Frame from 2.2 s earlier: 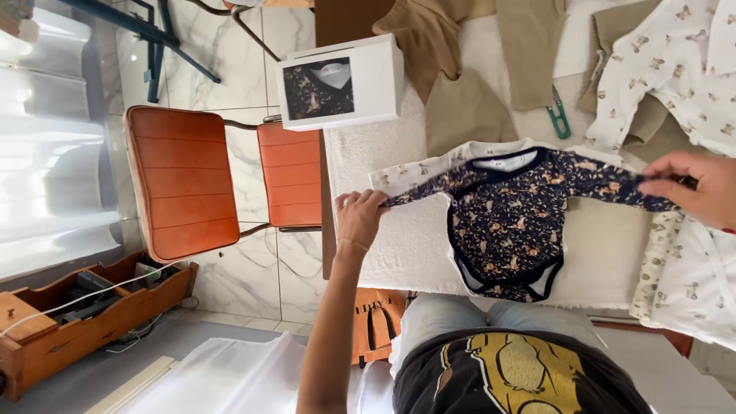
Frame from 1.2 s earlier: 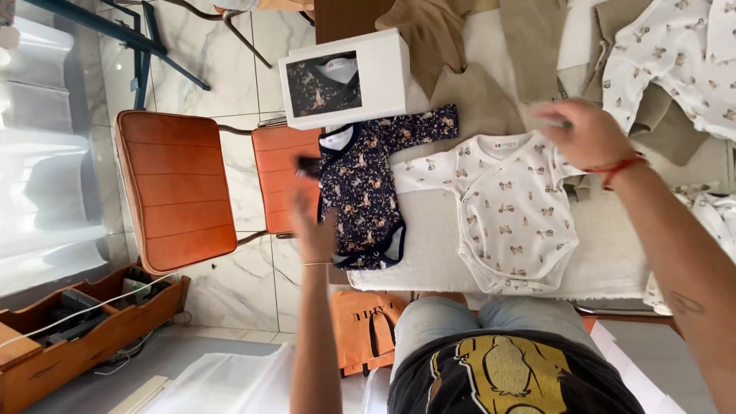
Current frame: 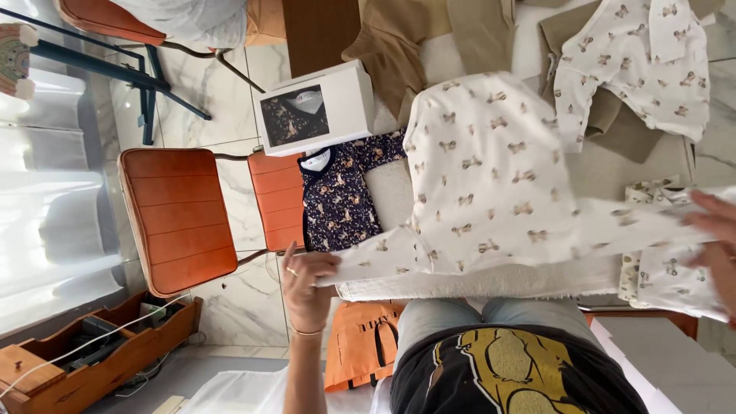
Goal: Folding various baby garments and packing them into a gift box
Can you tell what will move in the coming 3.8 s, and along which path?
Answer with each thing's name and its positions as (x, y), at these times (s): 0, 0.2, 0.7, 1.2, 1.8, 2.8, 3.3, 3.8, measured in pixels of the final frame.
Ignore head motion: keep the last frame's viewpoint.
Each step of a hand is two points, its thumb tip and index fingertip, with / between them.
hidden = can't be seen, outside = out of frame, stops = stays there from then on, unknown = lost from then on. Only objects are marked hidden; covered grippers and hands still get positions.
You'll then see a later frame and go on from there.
white printed baby bodysuit: (492, 184) (468, 200) (469, 192) (469, 186) (464, 205) (467, 236) stops
left hand: (334, 262)/(334, 272) (364, 262)/(367, 265) (487, 253)/(511, 242) (454, 267)/(467, 252) (454, 281)/(460, 272) (415, 230)/(414, 204) (411, 219)/(426, 215) (435, 288)/(460, 268)
right hand: (711, 239)/(689, 213) (608, 246)/(596, 241) (519, 278)/(509, 262) (505, 261)/(487, 246) (500, 279)/(480, 267) (496, 215)/(483, 210) (500, 204)/(468, 208) (515, 275)/(495, 267)

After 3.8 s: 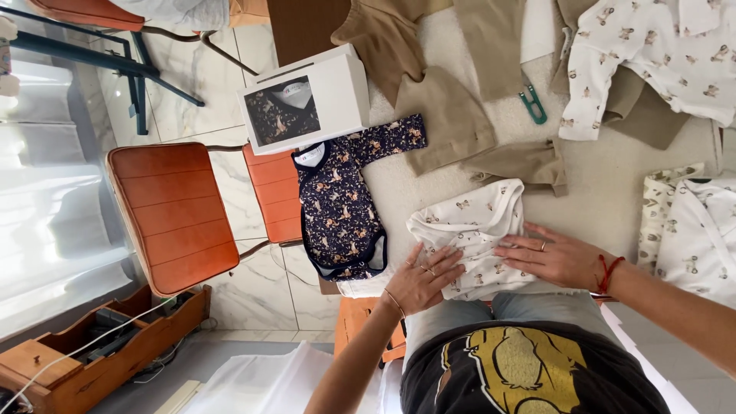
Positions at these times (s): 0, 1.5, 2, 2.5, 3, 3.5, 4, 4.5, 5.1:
khaki baby pants: (491, 44) (504, 122) (643, 165) (593, 268) (568, 278) (579, 282) outside (671, 330) (627, 369)
left hand: (440, 285)/(466, 265) (434, 126)/(475, 112) (619, 247)/(572, 147) (541, 235)/(542, 226) (463, 230)/(477, 246) (556, 301)/(555, 275) (653, 378)/(553, 264) (631, 305)/(588, 258) (525, 253)/(514, 244)
right hand: (525, 269)/(504, 262) (550, 169)/(549, 176) (600, 195)/(587, 161) (571, 297)/(594, 213) (578, 261)/(580, 242) (633, 304)/(611, 233) (682, 283)/(672, 212) (620, 255)/(641, 232) (653, 297)/(628, 291)

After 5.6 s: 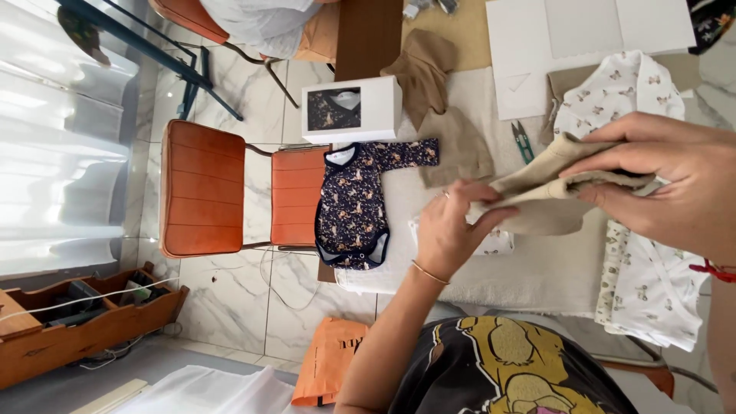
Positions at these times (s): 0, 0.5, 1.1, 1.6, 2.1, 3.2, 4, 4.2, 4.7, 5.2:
khaki baby pants: (552, 186) (542, 206) (476, 263) (479, 271) (474, 271) (477, 270) (482, 272) (518, 261) (528, 263) (527, 267)
left hand: (513, 211)/(487, 192) (511, 239)/(507, 172) (406, 247)/(397, 245) (407, 263)/(394, 257) (414, 272)/(397, 263) (408, 270)/(400, 282) (436, 291)/(423, 284) (513, 302)/(521, 276) (515, 282)/(504, 263) (488, 255)/(484, 254)
right hand: (580, 183)/(563, 165) (552, 214)/(543, 197) (521, 266)/(533, 253) (486, 307)/(493, 298) (498, 252)/(508, 250) (528, 243)/(536, 236) (479, 293)/(484, 294) (539, 271)/(506, 256) (550, 259)/(571, 245) (560, 260)/(564, 261)

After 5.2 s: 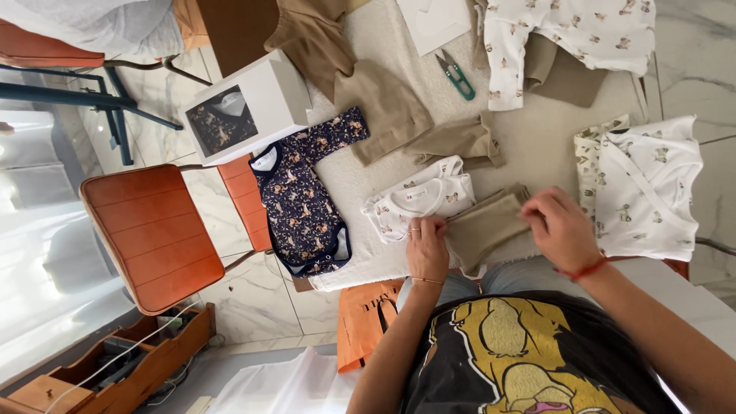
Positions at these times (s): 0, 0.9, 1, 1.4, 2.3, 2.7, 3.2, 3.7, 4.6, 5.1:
white printed baby bodysuit: (419, 199) (419, 199) (419, 199) (419, 199) (419, 199) (419, 199) (419, 199) (419, 199) (422, 221) (409, 225)
khaki baby pants: (489, 227) (497, 218) (497, 214) (497, 214) (474, 251) (474, 251) (474, 251) (496, 221) (580, 156) (422, 215)
small khaki baby hat: (458, 141) (458, 141) (458, 141) (458, 141) (469, 192) (483, 217) (485, 223) (480, 231) (546, 163) (411, 220)
left hand: (445, 226)/(440, 227) (490, 241)/(486, 206) (489, 239)/(486, 204) (494, 236)/(513, 217) (429, 211)/(430, 209) (457, 253)/(447, 247) (459, 244)/(456, 244) (452, 247)/(445, 270) (423, 246)/(427, 239) (434, 257)/(441, 254)
right hand: (521, 211)/(525, 212) (502, 224)/(509, 226) (512, 220)/(518, 218) (473, 152)/(496, 140) (498, 188)/(501, 180) (514, 216)/(519, 203) (516, 219)/(521, 208) (510, 226)/(519, 209) (580, 177)/(594, 133) (430, 220)/(450, 190)

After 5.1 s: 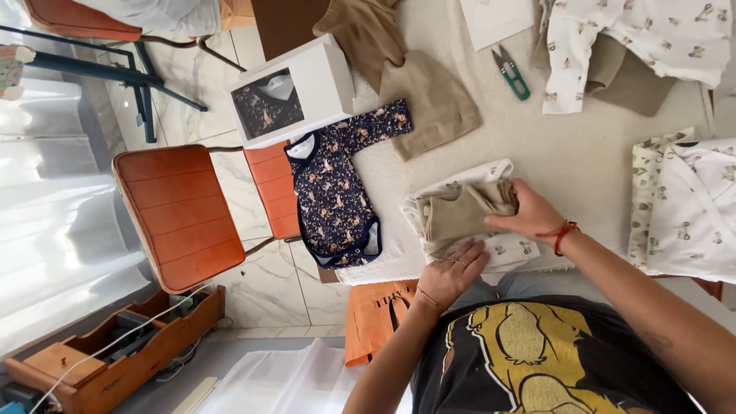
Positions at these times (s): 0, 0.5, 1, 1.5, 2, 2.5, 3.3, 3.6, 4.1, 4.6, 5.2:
white printed baby bodysuit: (471, 224) (478, 203) (463, 222) (463, 222) (463, 222) (464, 206) (454, 197) (459, 201) (455, 203) (449, 200) (448, 188)
khaki baby pants: (471, 214) (478, 177) (475, 204) (468, 216) (484, 257) (481, 252) (485, 245) (485, 245) (485, 245) (455, 211) hidden
small khaki baby hat: (454, 219) (464, 178) (457, 206) (453, 218) (473, 259) (466, 254) (467, 248) (467, 248) (467, 248) (445, 213) hidden
left hand: (479, 259)/(485, 257) (461, 198)/(450, 189) (482, 277)/(474, 271) (442, 229)/(427, 202) (476, 284)/(467, 265) (446, 219)/(450, 203) (418, 153)/(424, 147) (418, 170)/(419, 155) (419, 272)/(446, 242) (423, 224)/(412, 216) (410, 187)/(388, 190)
right hand: (478, 220)/(499, 191) (474, 228)/(492, 193) (492, 219)/(503, 196) (484, 221)/(498, 202) (510, 262)/(508, 236) (496, 252)/(489, 233) (470, 195)/(478, 155) (457, 158)/(455, 141) (547, 217)/(494, 227) (499, 207)/(495, 202) (481, 176)/(511, 138)

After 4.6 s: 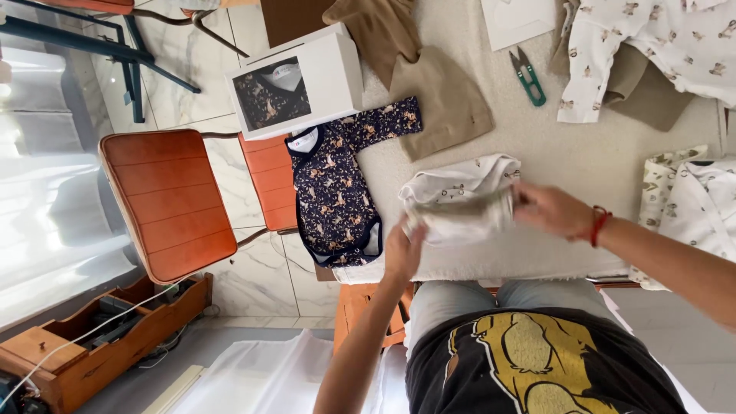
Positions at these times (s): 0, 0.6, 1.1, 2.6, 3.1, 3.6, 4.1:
white printed baby bodysuit: (460, 201) (461, 189) (665, 216) outside stops
white printed baby bodysuit: (658, 40) (658, 40) (658, 40) (580, 136) (520, 221) (481, 187) (479, 184)
left hand: (433, 224)/(420, 215) (421, 185)/(396, 187) (672, 162)/(618, 155) (629, 176)/(658, 60) (415, 200)/(439, 189) (417, 266)/(431, 246) (389, 232)/(374, 233)
right hand: (511, 210)/(505, 205) (496, 178)/(530, 140) (697, 247)/(699, 214) (682, 190)/(674, 162) outside (595, 221)/(591, 195) (634, 216)/(619, 200)

